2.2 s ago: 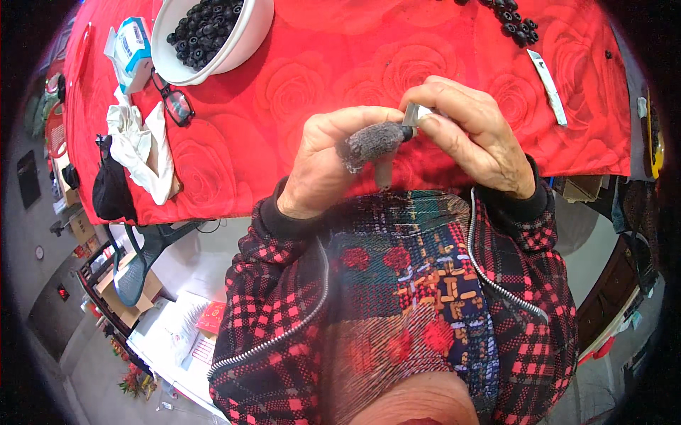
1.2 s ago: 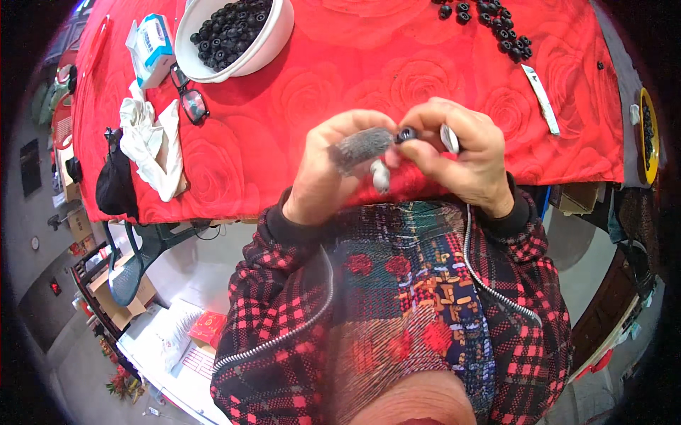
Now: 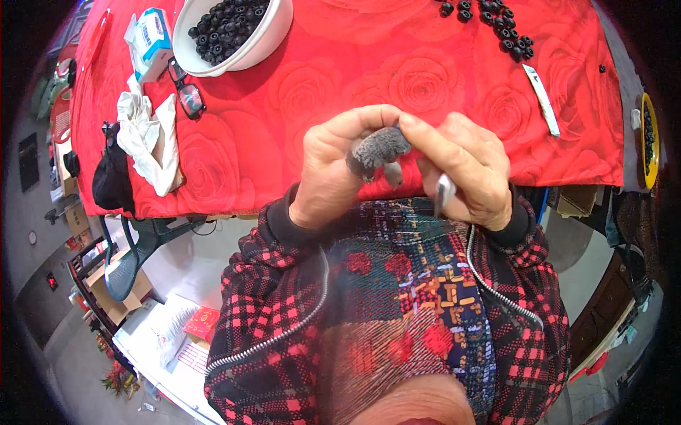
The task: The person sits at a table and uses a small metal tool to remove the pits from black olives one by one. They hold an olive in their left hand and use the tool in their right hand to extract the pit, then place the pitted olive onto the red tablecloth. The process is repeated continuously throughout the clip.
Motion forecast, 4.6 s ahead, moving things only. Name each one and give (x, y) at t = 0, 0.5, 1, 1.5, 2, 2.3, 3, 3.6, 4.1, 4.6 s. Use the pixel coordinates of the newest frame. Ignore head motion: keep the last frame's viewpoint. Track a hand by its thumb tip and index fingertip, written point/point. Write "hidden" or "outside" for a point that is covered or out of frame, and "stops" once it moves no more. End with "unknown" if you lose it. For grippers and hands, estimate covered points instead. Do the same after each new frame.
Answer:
small metal blade with white handle: (444, 193) (432, 122) (422, 116) (421, 115) (428, 132) (422, 141) (412, 160) (455, 149) (414, 125) (412, 118)
black olive-like piece: (404, 133) (403, 131) (405, 129) (403, 124) (395, 121) (400, 127) (396, 122) (396, 142) (400, 140) (399, 132)
left hand: (388, 138)/(401, 117) (392, 142)/(404, 117) (393, 142)/(401, 115) (392, 137)/(400, 114) (384, 127)/(395, 116) (379, 126)/(396, 119) (372, 117)/(394, 110) (377, 152)/(391, 126) (381, 150)/(396, 122) (375, 137)/(395, 115)
right hand: (419, 172)/(412, 127) (438, 133)/(429, 109) (430, 125)/(421, 109) (428, 124)/(421, 108) (435, 137)/(425, 125) (420, 149)/(410, 109) (415, 154)/(400, 111) (442, 165)/(427, 123) (422, 137)/(415, 116) (422, 127)/(411, 111)

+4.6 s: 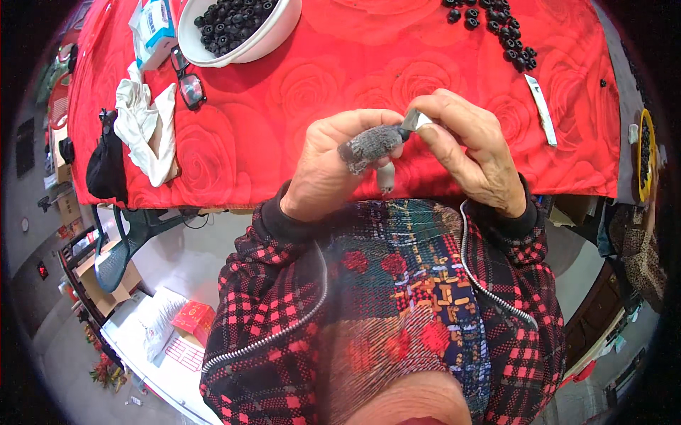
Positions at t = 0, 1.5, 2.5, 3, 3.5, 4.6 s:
small metal blade with white handle: (416, 120) (431, 158) (418, 113) (419, 114) (397, 157) (423, 159)
black olive-like piece: (402, 133) (403, 145) (403, 127) (404, 126) (387, 105) hidden
left hand: (379, 137)/(399, 116) (386, 138)/(404, 144) (376, 124)/(402, 115) (379, 124)/(403, 115) (368, 108)/(389, 104) (375, 113)/(407, 126)
right hand: (425, 130)/(415, 113) (412, 163)/(402, 125) (425, 120)/(416, 106) (424, 122)/(417, 109) (412, 160)/(409, 145) (402, 141)/(413, 121)

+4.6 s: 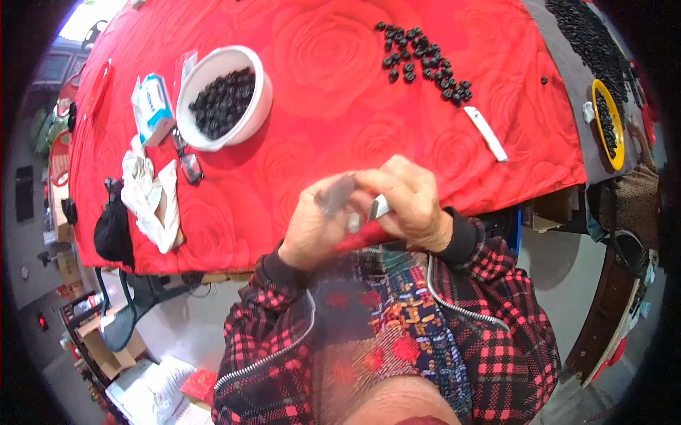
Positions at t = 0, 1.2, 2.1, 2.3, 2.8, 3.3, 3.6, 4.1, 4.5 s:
small metal blade with white handle: (379, 207) (369, 174) (382, 213) (375, 187) (395, 182) (402, 173) (479, 108) (445, 77) (385, 96)
black olive-like piece: hidden (361, 188) (338, 170) (365, 184) hidden hidden hidden hidden hidden
bunch of black olive-like pieces: (424, 62) (424, 62) (424, 62) (424, 62) (424, 62) (424, 62) (430, 63) (433, 70) (372, 102)
left hand: (337, 178)/(364, 183) (339, 193)/(360, 178) (317, 167)/(345, 169) (347, 180)/(365, 183) (207, 135)/(204, 118) (351, 57)/(338, 31) (402, 34)/(396, 15) (429, 61)/(438, 54) (370, 91)/(377, 68)
right hand: (361, 197)/(364, 179) (374, 179)/(369, 168) (380, 220)/(368, 201) (369, 198)/(363, 169) (381, 171)/(389, 165) (390, 161)/(394, 155) (471, 115)/(479, 92) (439, 98)/(442, 65) (386, 110)/(382, 78)

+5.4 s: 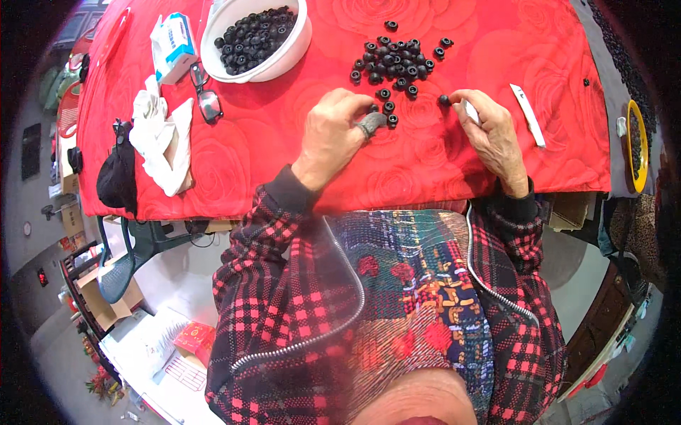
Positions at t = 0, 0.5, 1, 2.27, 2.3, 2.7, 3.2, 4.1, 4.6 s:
small metal blade with white handle: (470, 112) (452, 154) (449, 181) (424, 146) stops
black olive-like piece: (373, 108) (395, 143) (409, 165) (410, 158) stops
left hand: (372, 117)/(369, 101) (375, 136)/(395, 130) (394, 181)/(409, 166) (399, 164)/(412, 149) (399, 164)/(412, 149) (399, 165)/(412, 152) (398, 157)/(412, 145) stops
right hand: (458, 109)/(457, 98) (416, 154)/(413, 129) (410, 177)/(406, 152) (430, 155)/(424, 137) (431, 155)/(424, 137) (432, 156)/(425, 138) (430, 152)/(422, 138) stops

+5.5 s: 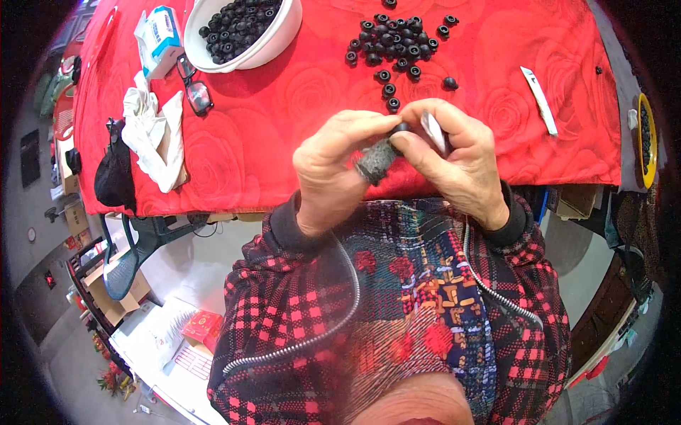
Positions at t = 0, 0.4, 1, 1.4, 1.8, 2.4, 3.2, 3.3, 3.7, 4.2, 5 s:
small metal blade with white handle: (433, 131) (451, 188) (442, 143) (425, 135) (423, 131) (424, 134) (436, 138) (421, 147) (444, 175) (469, 145) (478, 142)
black olive-like piece: (399, 130) (414, 177) (413, 153) (412, 149) (413, 145) (414, 148) (406, 133) (407, 137) (405, 138) hidden hidden
black olive-like piece: (393, 104) (393, 104) (393, 104) (393, 104) (393, 104) (393, 104) (393, 104) (393, 104) (393, 104) (393, 104) (409, 132)
left hand: (388, 146)/(392, 122) (404, 189)/(415, 185) (398, 171)/(416, 140) (388, 148)/(412, 136) (390, 146)/(409, 131) (394, 148)/(413, 136) (386, 129)/(407, 122) (392, 136)/(413, 130) (390, 137)/(410, 136) (197, 41)/(192, 24) (400, 129)/(406, 120)
right hand: (397, 146)/(403, 123) (418, 193)/(411, 166) (441, 157)/(431, 126) (433, 142)/(424, 127) (431, 138)/(423, 127) (431, 140)/(423, 129) (421, 151)/(417, 118) (413, 154)/(408, 119) (400, 153)/(412, 134) (439, 121)/(451, 119) (435, 142)/(438, 118)

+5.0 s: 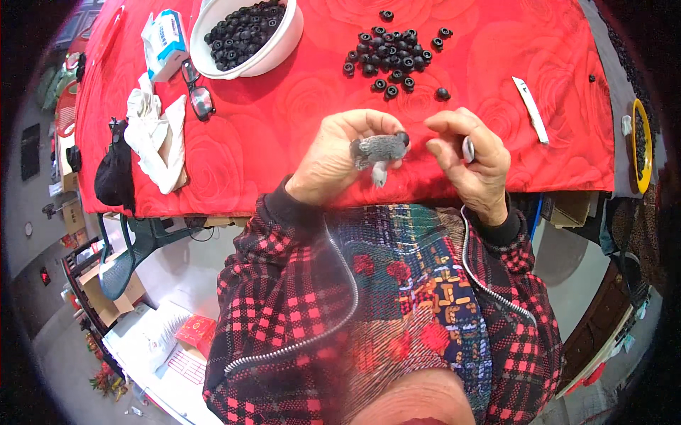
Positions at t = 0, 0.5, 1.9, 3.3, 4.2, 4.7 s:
small metal blade with white handle: (468, 149) (453, 173) (422, 141) (431, 181) (426, 137) (404, 176)
black olive-like piece: (402, 139) (410, 168) (412, 153) (411, 143) (414, 147) (397, 127)
left hand: (393, 136)/(400, 128) (398, 190)/(412, 173) (391, 155)/(409, 141) (393, 142)/(416, 139) (391, 143)/(408, 132) (381, 138)/(396, 123)
right hand: (427, 149)/(430, 126) (410, 178)/(407, 153) (425, 149)/(420, 136) (419, 171)/(420, 141) (429, 148)/(424, 128) (417, 181)/(412, 162)

